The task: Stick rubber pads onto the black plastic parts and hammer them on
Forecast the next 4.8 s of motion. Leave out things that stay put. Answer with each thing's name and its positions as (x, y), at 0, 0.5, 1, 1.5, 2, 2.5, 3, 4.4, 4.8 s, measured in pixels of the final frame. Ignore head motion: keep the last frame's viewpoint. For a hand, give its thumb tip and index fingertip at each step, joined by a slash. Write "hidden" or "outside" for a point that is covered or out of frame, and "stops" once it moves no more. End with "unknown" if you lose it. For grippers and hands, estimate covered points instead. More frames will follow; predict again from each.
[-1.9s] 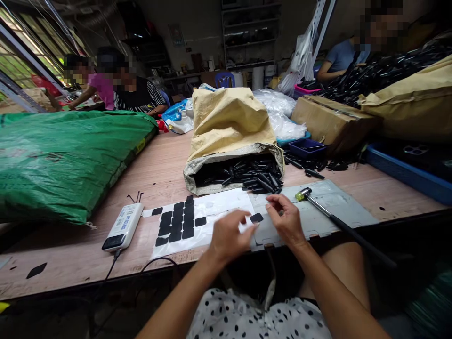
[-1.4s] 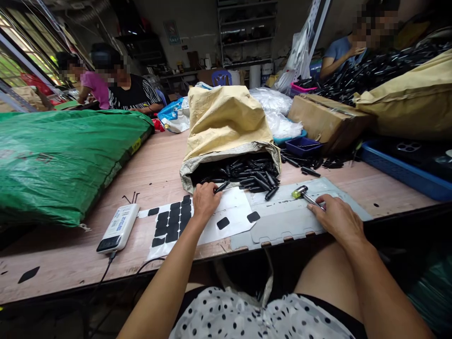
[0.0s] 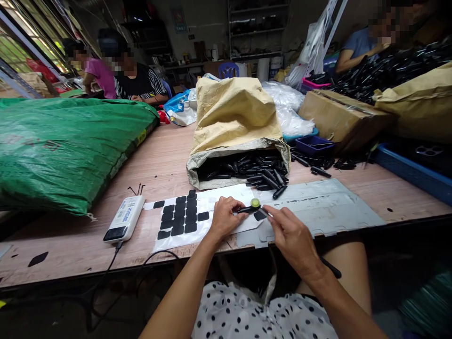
small hammer with yellow-green tip and black handle: (292, 234) (347, 218) stops
left hand: (246, 214)/(245, 209) (248, 214)/(246, 209) (247, 211)/(246, 208) (241, 212)/(242, 212) (243, 207)/(243, 211) (243, 208)/(243, 211) (244, 207)/(244, 213) (262, 281)/(259, 265) (261, 281)/(262, 264)
right hand: (274, 217)/(265, 205) (327, 201)/(326, 194) (251, 212)/(249, 205) (247, 211)/(247, 214) (247, 208)/(249, 213) (248, 208)/(250, 214) (248, 210)/(249, 214) (274, 191)/(278, 195) (281, 193)/(287, 199)

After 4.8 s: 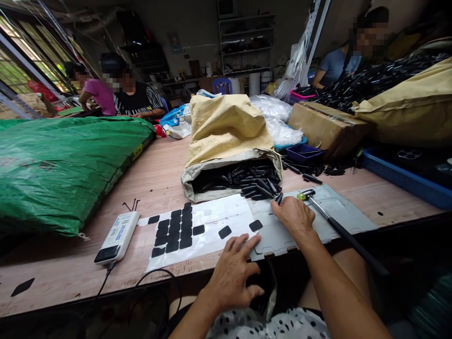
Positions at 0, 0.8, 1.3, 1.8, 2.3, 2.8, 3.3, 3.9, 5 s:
small hammer with yellow-green tip and black handle: (337, 227) (337, 227) (329, 227) (284, 241) (281, 243) (284, 243) (336, 226) (331, 226) (331, 226)
black plastic part: (278, 200) (247, 222) (244, 220) (242, 220) stops
left hand: (259, 297)/(260, 279) (246, 225)/(246, 221) (246, 225)/(245, 217) (244, 224)/(243, 218) (244, 223)/(244, 217) (244, 223)/(244, 217) (244, 222)/(244, 218) (241, 219)/(243, 217) (237, 220)/(240, 216)
right hand: (275, 202)/(281, 208) (286, 210)/(290, 204) (309, 208)/(309, 210) (268, 224)/(260, 215) (266, 228)/(255, 215) (270, 229)/(258, 215) (323, 212)/(316, 201) (245, 220)/(247, 220) (245, 220)/(251, 223)

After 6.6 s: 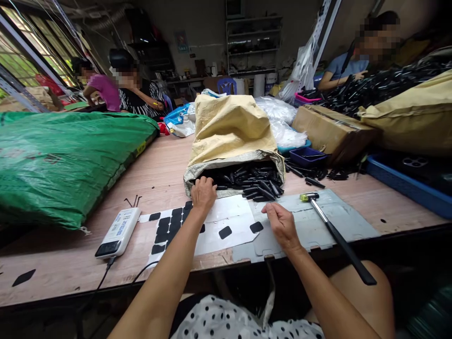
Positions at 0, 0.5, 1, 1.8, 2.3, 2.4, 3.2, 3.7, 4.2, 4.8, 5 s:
small hammer with yellow-green tip and black handle: (334, 231) (336, 233) (311, 240) (280, 250) (335, 228) (334, 227) (331, 226) stops
black plastic part: hidden (223, 199) (242, 222) (241, 222) (241, 220) (241, 218) (241, 221) (245, 221) (246, 221) (245, 223) (246, 227)
left hand: (215, 185)/(213, 182) (224, 201)/(223, 201) (244, 225)/(244, 220) (244, 226)/(243, 221) (244, 223)/(244, 220) (243, 222)/(243, 219) (237, 223)/(239, 221) (241, 219)/(243, 222) (242, 221)/(245, 219) (241, 221)/(244, 224) (245, 228)/(247, 229)
right hand: (269, 205)/(264, 214) (318, 213)/(324, 212) (297, 224)/(291, 218) (269, 237)/(255, 220) (326, 216)/(322, 202) (317, 213)/(317, 202) (246, 221)/(247, 227) (245, 227)/(250, 226) (245, 222)/(248, 225) (245, 225)/(252, 231) (260, 212)/(259, 218)

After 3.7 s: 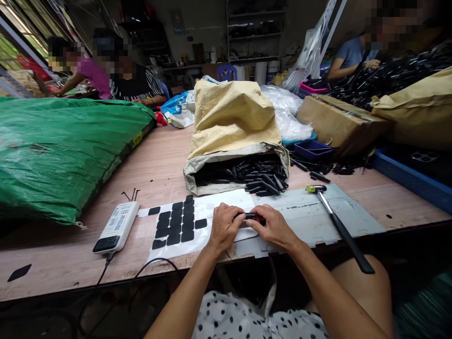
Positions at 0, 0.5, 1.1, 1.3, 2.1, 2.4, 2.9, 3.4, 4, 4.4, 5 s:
black plastic part: hidden hidden hidden hidden hidden (279, 183) (253, 212) (253, 212) (249, 212) stops
left hand: (244, 214)/(246, 217) (246, 216)/(249, 214) (244, 216)/(247, 219) (249, 224)/(251, 225) (263, 239)/(264, 236) (249, 213)/(252, 209) (251, 213)/(253, 207) (250, 213)/(253, 210) (244, 212)/(249, 211) (244, 213)/(250, 208) (246, 212)/(251, 207)
right hand: (248, 222)/(253, 221) (249, 218)/(251, 220) (249, 221)/(256, 227) (265, 208)/(263, 214) (268, 203)/(267, 210) (278, 195)/(282, 186) (260, 214)/(256, 211) (255, 214)/(256, 214) (250, 215)/(252, 216) (248, 217)/(251, 214) (251, 213)/(252, 211)

